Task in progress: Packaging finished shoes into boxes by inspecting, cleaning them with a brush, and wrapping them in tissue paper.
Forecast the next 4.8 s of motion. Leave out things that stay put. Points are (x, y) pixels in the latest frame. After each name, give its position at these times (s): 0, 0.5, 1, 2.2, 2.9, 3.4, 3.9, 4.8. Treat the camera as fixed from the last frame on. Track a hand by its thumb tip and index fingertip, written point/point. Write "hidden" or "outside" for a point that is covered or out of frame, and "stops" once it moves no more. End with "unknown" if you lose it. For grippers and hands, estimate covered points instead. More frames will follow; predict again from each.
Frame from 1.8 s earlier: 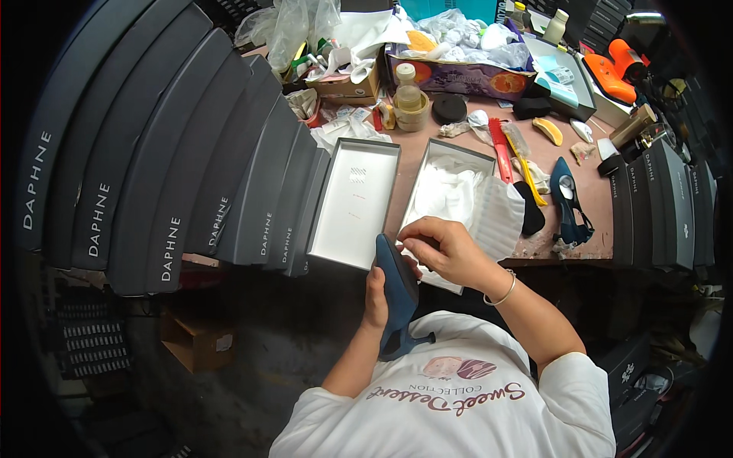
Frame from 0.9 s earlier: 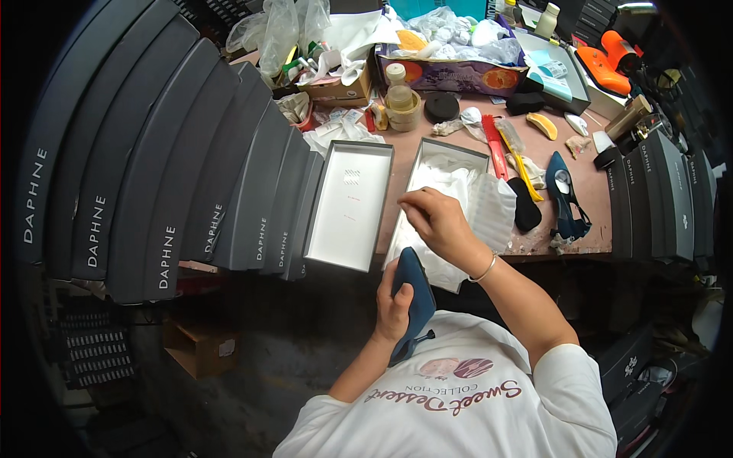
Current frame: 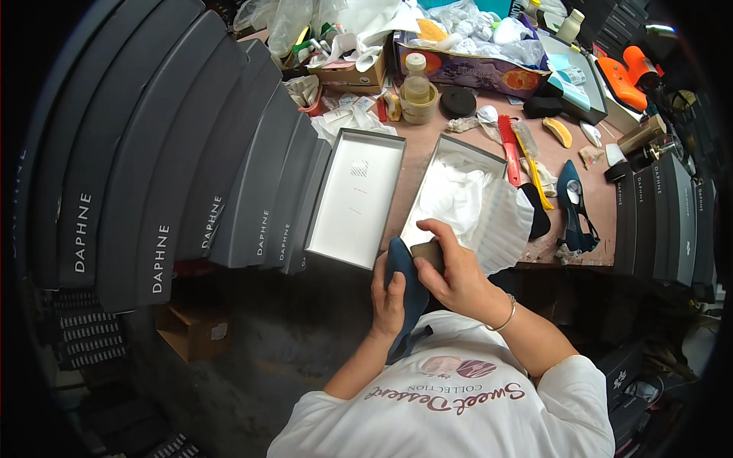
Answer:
teal high-heeled shoe: (407, 293) (404, 304) (401, 300) (403, 292) (419, 248) (460, 278) (565, 260) (582, 264)
small gray-brown cleaning block: (427, 254) (422, 247) (417, 239) hidden hidden hidden hidden hidden
white translucent shoe bag: (455, 197) (455, 197) (455, 197) (455, 197) (455, 197) (455, 197) (457, 219) (411, 150)
white striped tissue paper: (504, 227) (504, 227) (504, 227) (504, 227) (504, 227) (504, 227) (483, 227) (467, 192)
left hand: (397, 272)/(398, 249) (395, 279)/(391, 254) (384, 278)/(396, 254) (373, 239)/(415, 230) (333, 200)/(367, 193) (398, 245)/(399, 223) (471, 175)/(464, 160) (413, 96)/(403, 87)
right hand: (420, 267)/(422, 228) (390, 245)/(391, 228) (403, 239)/(404, 224) (432, 254)/(430, 210) (457, 319)/(451, 264) (531, 313)/(500, 276) (587, 346)/(575, 291) (598, 336)/(604, 276)

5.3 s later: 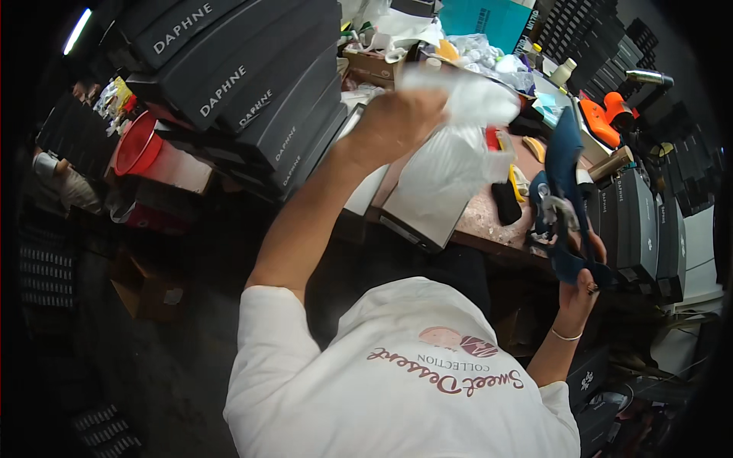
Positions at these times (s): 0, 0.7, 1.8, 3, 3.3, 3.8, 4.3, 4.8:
teal high-heeled shoe: (568, 200) (496, 195) (536, 207) (509, 220) (506, 202) (504, 207) (457, 169) (458, 196)
white translucent shoe bag: (460, 97) (443, 153) (444, 166) (443, 155) (454, 151) (450, 169) (481, 164) (481, 164)
black sponge: (506, 203) (506, 203) (506, 203) (506, 203) (506, 203) (506, 203) (506, 203) (507, 178)
left hand: (445, 96)/(435, 86) (407, 194)/(417, 169) (388, 192)/(404, 176) (461, 147)/(462, 144) (476, 195)/(477, 173) (460, 241)/(458, 210) (468, 187)/(467, 182) (468, 236)/(460, 232)
right hand: (586, 275)/(590, 234) (518, 227)/(509, 207) (573, 250)/(555, 228) (551, 252)/(540, 233) (547, 245)/(532, 228) (544, 252)/(527, 233) (507, 235)/(504, 225) (518, 195)/(521, 172)

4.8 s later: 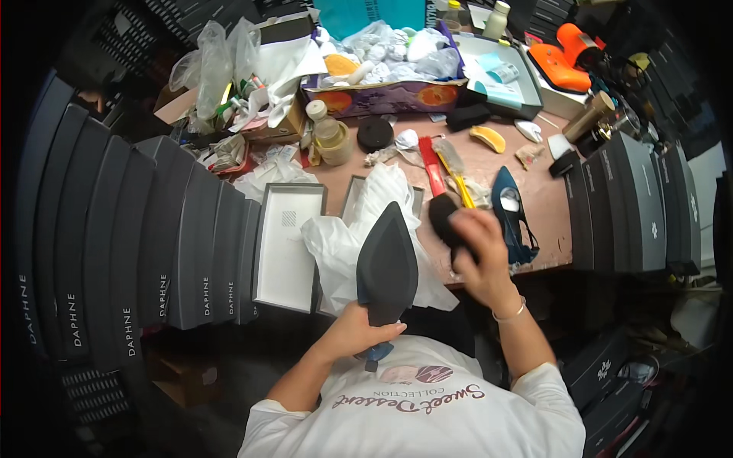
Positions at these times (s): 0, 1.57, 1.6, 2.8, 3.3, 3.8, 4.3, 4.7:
teal high-heeled shoe: (386, 277) (432, 357) (422, 353) (385, 309) (319, 346) (335, 365) (342, 348) (312, 242)
white translucent shoe bag: (337, 250) (386, 266) (384, 260) (338, 252) (334, 274) (348, 288) (349, 286) (315, 290)
black sponge: (448, 221) (494, 167) stops
left hand: (404, 327)/(398, 318) (365, 264)/(360, 250) (365, 275)/(364, 260) (348, 321)/(346, 302) (302, 312)/(323, 294) (318, 321)/(328, 311) (317, 324)/(323, 308) (258, 271)/(258, 224)
right hand: (463, 246)/(458, 219) (457, 397)/(437, 350) (446, 389)/(426, 345) (356, 262)/(348, 238) (343, 348)/(309, 326) (367, 345)/(356, 332) (374, 327)/(376, 323) (370, 249)/(373, 242)

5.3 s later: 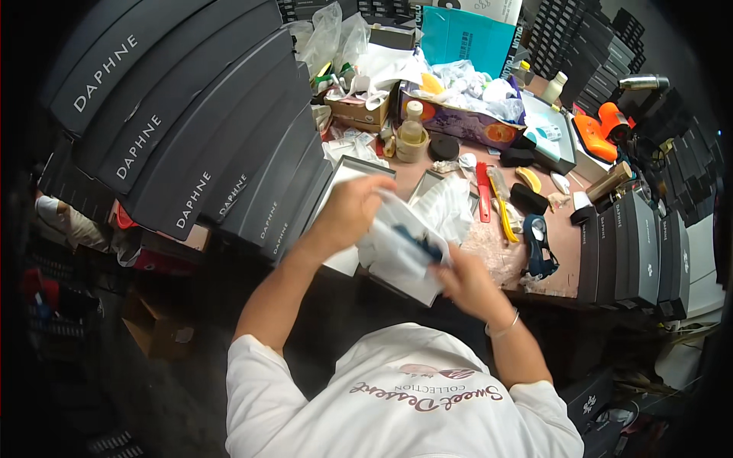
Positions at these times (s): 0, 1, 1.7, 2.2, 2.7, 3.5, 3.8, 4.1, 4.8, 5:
white translucent shoe bag: (399, 243) (353, 217) stops
white translucent shoe bag: hidden hidden (437, 228) (451, 231) (424, 220) (543, 211) (417, 245) (414, 248) (431, 258) (424, 258)
white striped tissue paper: (447, 208) (437, 223) (375, 196) (385, 204) (370, 210) (476, 246) (469, 239) (457, 236) (472, 212) (458, 218)
open gray shoebox: (424, 240) (424, 240) (424, 240) (424, 240) (424, 240) (424, 240) (424, 240) (424, 240) (440, 229) (433, 233)
left hand: (373, 191)/(393, 186) (385, 299)/(368, 242) (327, 204)/(336, 201) (342, 234)/(335, 215) (412, 254)/(416, 238) (432, 227)/(436, 228) (418, 192)/(423, 188) (406, 224)/(402, 204) (405, 212)/(411, 206) (403, 218)/(390, 192)
right hand: (436, 273)/(440, 238) (440, 277)/(444, 271) (419, 259)/(420, 233) (457, 238)/(466, 224) (441, 237)/(441, 225) (554, 226)/(565, 205) (427, 244)/(423, 234) (431, 267)/(441, 240) (466, 237)/(470, 239) (458, 244)/(464, 231)

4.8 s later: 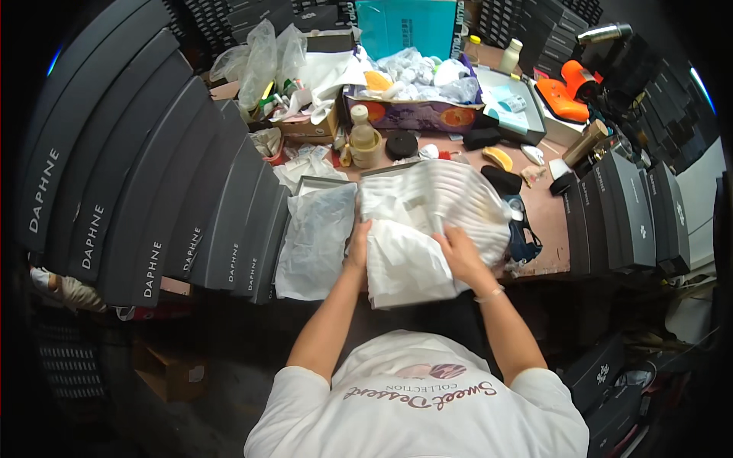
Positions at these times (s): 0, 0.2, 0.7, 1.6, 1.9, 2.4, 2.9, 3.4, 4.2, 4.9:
teal high-heeled shoe: (521, 229) (521, 229) (521, 229) (524, 227) (545, 223) (487, 221) (471, 239) (495, 273) (448, 282) (454, 258)
white translucent shoe bag: (407, 263) (400, 265) (396, 233) (375, 222) (395, 227) (395, 227) (395, 227) (395, 227) (392, 226) (399, 208)
white striped tissue paper: (441, 208) (427, 217) (451, 229) stops
left hand: (371, 222)/(378, 213) (369, 229)/(352, 205) (382, 240)/(381, 216) (388, 276)/(396, 267) (451, 286)/(458, 283) (466, 312)/(475, 302) (457, 259)/(462, 216) (437, 287)/(439, 244) (366, 264)/(363, 256) (402, 224)/(403, 215)
right hand: (437, 237)/(443, 237) (431, 245)/(436, 229) (415, 210)/(413, 201) (513, 250)/(534, 240) (532, 266)/(539, 260) (464, 296)/(492, 272) (456, 303)/(478, 287) (507, 335)/(503, 299) (495, 271)/(455, 273) (510, 264)/(487, 264)

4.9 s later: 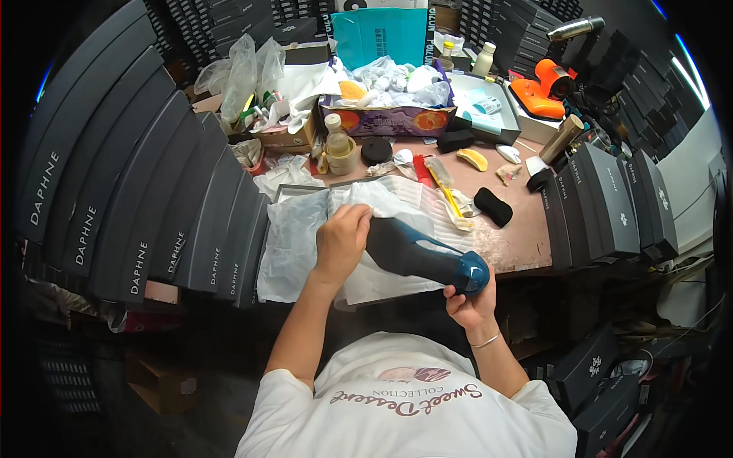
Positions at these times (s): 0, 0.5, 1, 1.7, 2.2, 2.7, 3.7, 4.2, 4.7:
teal high-heeled shoe: (426, 254) (410, 241) (367, 224) (353, 238) (359, 265) (382, 218) (408, 268) (438, 255) hidden
white translucent shoe bag: (369, 208) (380, 289) (390, 277) (378, 305) (384, 332) (406, 299) (360, 216) (392, 214) (442, 219)
black sponge: (493, 206) (501, 202) (411, 146) (378, 269) (361, 247) (483, 195) (478, 208) stops
left hand: (372, 223)/(372, 214) (412, 255)/(423, 247) (344, 203)/(374, 206) (327, 224)/(370, 230) (323, 241)/(365, 240) (379, 231)/(394, 222) (328, 231)/(327, 222) (392, 243)/(396, 227) (434, 296)/(432, 278)
right hand: (485, 258)/(460, 259) (477, 199)/(472, 194) (416, 159)/(413, 137) (380, 273)/(367, 260) (374, 266)/(364, 253) (470, 198)/(483, 173) (462, 268)/(425, 266) (485, 254)/(451, 250) (475, 274)/(457, 246)

